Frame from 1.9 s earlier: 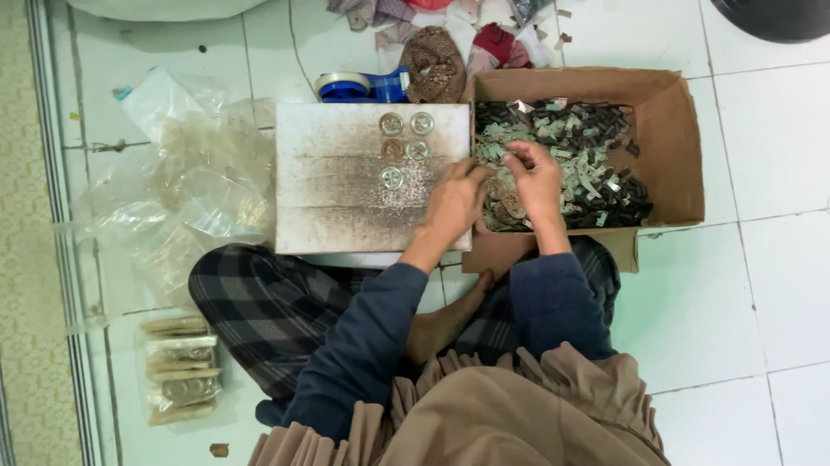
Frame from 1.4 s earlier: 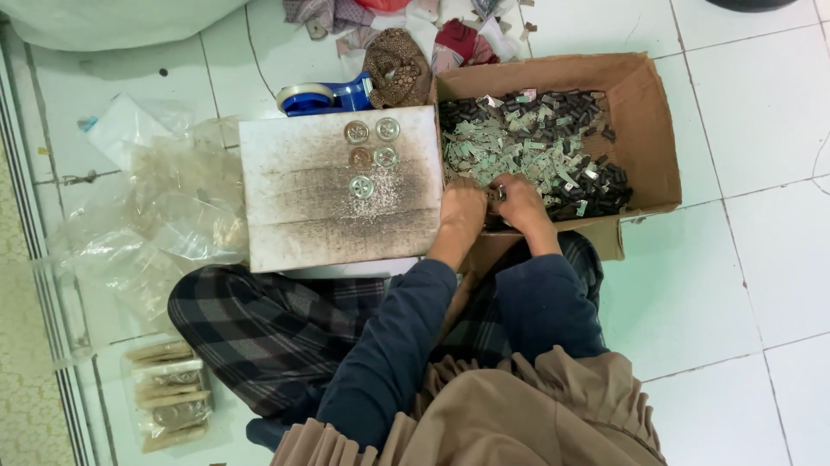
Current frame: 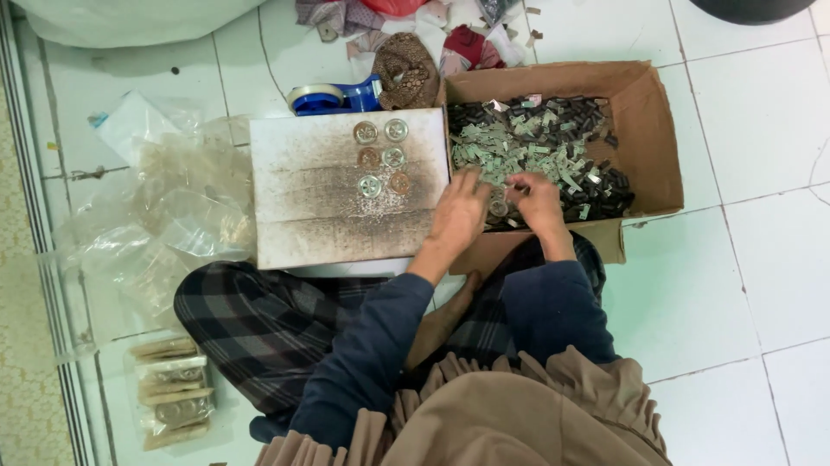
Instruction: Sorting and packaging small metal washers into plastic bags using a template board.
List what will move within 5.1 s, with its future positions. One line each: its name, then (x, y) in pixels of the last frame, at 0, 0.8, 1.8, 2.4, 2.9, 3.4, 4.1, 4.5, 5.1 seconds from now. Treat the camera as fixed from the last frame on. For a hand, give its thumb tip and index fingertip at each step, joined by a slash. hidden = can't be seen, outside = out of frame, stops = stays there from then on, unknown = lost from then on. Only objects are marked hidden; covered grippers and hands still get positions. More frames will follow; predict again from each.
round silver metal washer: hidden (510, 191) (513, 181) (513, 177) (506, 195) (417, 212) stops
left hand: (481, 198)/(487, 189) (503, 196)/(501, 188) (504, 191)/(506, 172) (509, 185)/(509, 169) (455, 196)/(470, 181) (402, 227)/(414, 216) (513, 221)/(512, 212) (517, 218)/(511, 211) (384, 235)/(392, 217)
right hand: (505, 189)/(508, 180) (519, 192)/(520, 185) (509, 198)/(516, 172) (516, 190)/(521, 174) (485, 199)/(496, 178) (418, 223)/(429, 202) (543, 208)/(540, 196) (540, 206)/(540, 196) (412, 214)/(414, 202)

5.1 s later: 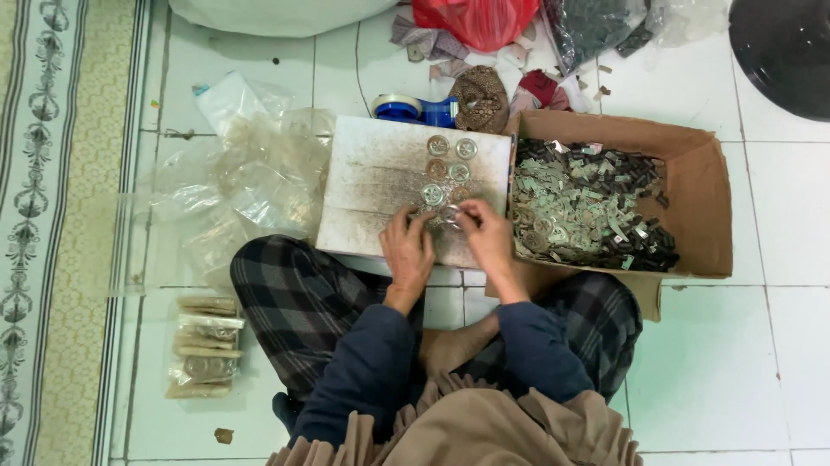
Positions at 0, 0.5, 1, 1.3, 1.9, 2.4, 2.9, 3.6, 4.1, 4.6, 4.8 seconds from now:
round bronze metal washer: hidden hidden hidden hidden (511, 222) (459, 235) (461, 247) stops
round bronze metal washer: hidden hidden hidden hidden hidden hidden hidden (549, 211) (430, 239) (441, 248) (445, 251)
left hand: (428, 232)/(439, 216) (447, 226)/(462, 214) (512, 226)/(513, 230) (521, 220)/(523, 217) (508, 225)/(503, 223) (454, 236)/(458, 221) (530, 235)/(531, 241) (501, 248)/(522, 241) (418, 242)/(420, 226) (399, 241)/(407, 228) (346, 225)/(352, 209)
right hand: (457, 217)/(461, 206) (485, 202)/(489, 192) (547, 232)/(541, 214) (549, 228)/(547, 217) (511, 225)/(514, 217) (469, 226)/(476, 214) (559, 232)/(556, 223) (551, 212)/(559, 207) (438, 240)/(446, 221) (414, 225)/(409, 218) (374, 218)/(369, 212)

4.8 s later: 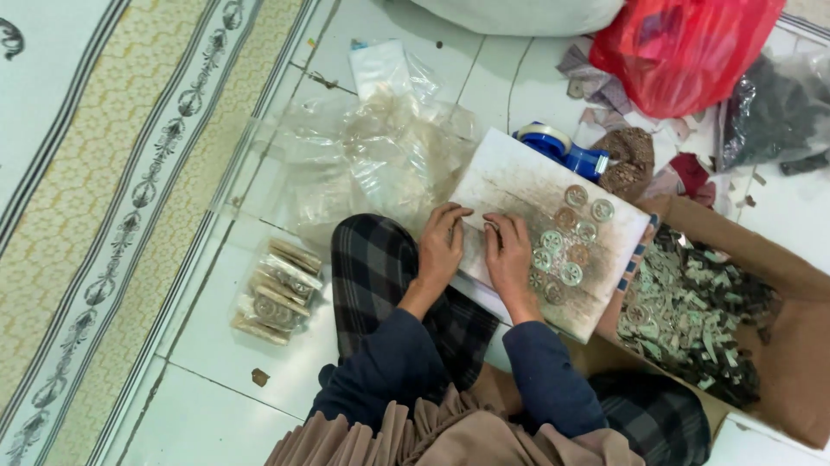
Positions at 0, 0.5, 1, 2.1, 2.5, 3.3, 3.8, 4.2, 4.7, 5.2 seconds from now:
round silver metal washer: (576, 197) (576, 197) (576, 197) (576, 197) (576, 197) (576, 197) (576, 197) (576, 197) (583, 216) hidden
small clear plastic bag: hidden hidden (420, 154) (456, 227) (485, 251) (504, 297) (518, 295) (535, 281) (532, 262) (525, 256)
left hand: (457, 222)/(471, 210) (445, 188)/(437, 161) (429, 162)/(429, 158) (417, 185)/(426, 188) (441, 224)/(440, 223) (485, 285)/(500, 263) (509, 276)/(522, 251) (525, 264)/(537, 247) (518, 251)/(535, 239) (509, 251)/(528, 223)
right hand: (488, 226)/(485, 219) (476, 226)/(472, 220) (477, 228)/(471, 223) (531, 269)/(486, 257) (506, 278)/(505, 277) (523, 303)/(530, 305) (587, 226)/(604, 217) (566, 212)/(577, 201) (579, 220)/(591, 211) (580, 229)/(585, 216)

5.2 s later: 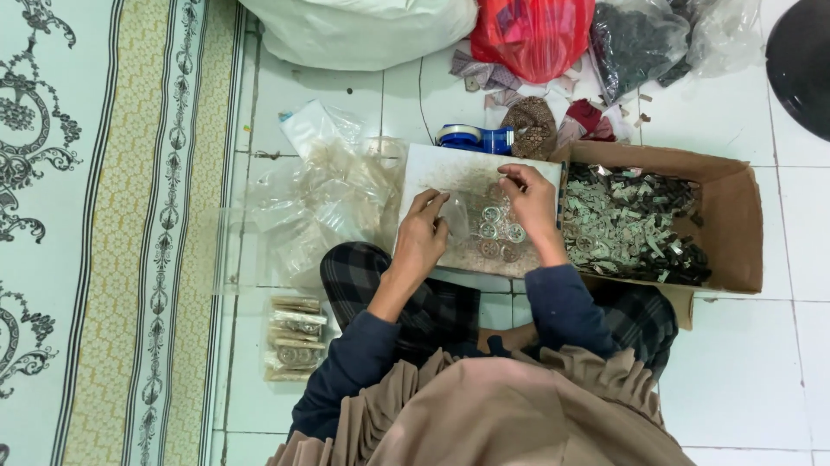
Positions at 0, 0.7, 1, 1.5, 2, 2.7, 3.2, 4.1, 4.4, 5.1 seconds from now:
round copper metal washer: (495, 193) (495, 193) (520, 198) (520, 179) hidden hidden hidden hidden hidden hidden
round copper metal washer: (512, 216) (512, 216) (512, 216) (512, 216) (515, 218) (518, 220) (513, 199) hidden hidden hidden
round silver metal washer: (516, 233) (516, 233) (516, 233) (516, 233) (516, 233) (517, 229) (513, 203) hidden hidden hidden
round silver metal washer: (489, 230) (489, 230) (489, 230) (489, 230) (489, 230) (489, 230) (489, 230) (490, 228) (502, 211) hidden
small clear plastic bag: (454, 220) (455, 242) (458, 240) (462, 229) (462, 220) (467, 221) (463, 223) (458, 220) (464, 213) (462, 205)
left hand: (439, 221)/(446, 194) (437, 234)/(444, 205) (439, 233)/(448, 205) (447, 229)/(454, 197) (447, 224)/(453, 189) (445, 224)/(450, 184) (447, 220)/(451, 187) (441, 221)/(444, 186) (449, 217)/(452, 177) (445, 211)/(446, 174)
right hand: (499, 184)/(499, 172) (500, 203)/(508, 185) (510, 205)/(521, 191) (509, 187)/(520, 171) (505, 185)/(506, 172) (511, 233)/(520, 211) (507, 205)/(517, 186) (483, 234)/(490, 211) (490, 215)/(500, 200) (489, 193)/(490, 179)

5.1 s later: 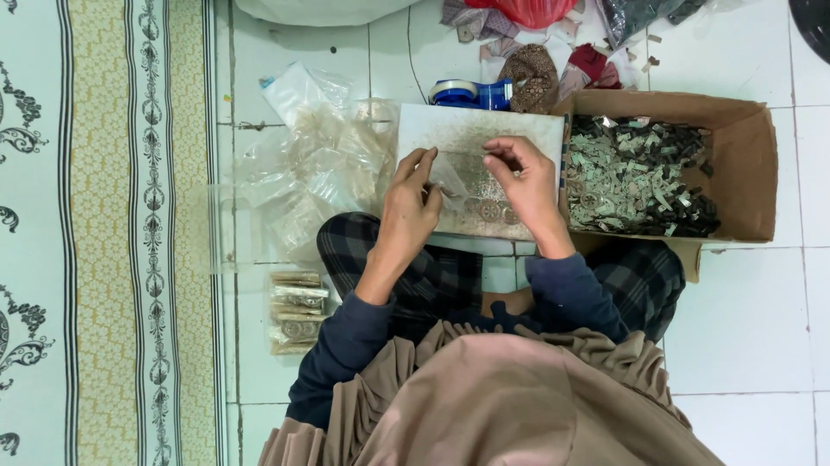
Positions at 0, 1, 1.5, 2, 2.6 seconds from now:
round bronze metal washer: (511, 214) (512, 221) (504, 187) hidden hidden
round bronze metal washer: (490, 210) (509, 221) (499, 190) hidden hidden
small clear plastic bag: (451, 181) (471, 194) (465, 191) (446, 182) (467, 181)
left hand: (433, 189)/(433, 148) (452, 203)/(455, 160) (449, 196)/(450, 157) (424, 171)/(419, 134) (395, 167)/(397, 139)
right hand: (481, 165)/(482, 150) (501, 230)/(513, 210) (493, 193)/(507, 169) (479, 187)/(470, 154) (475, 174)/(479, 165)

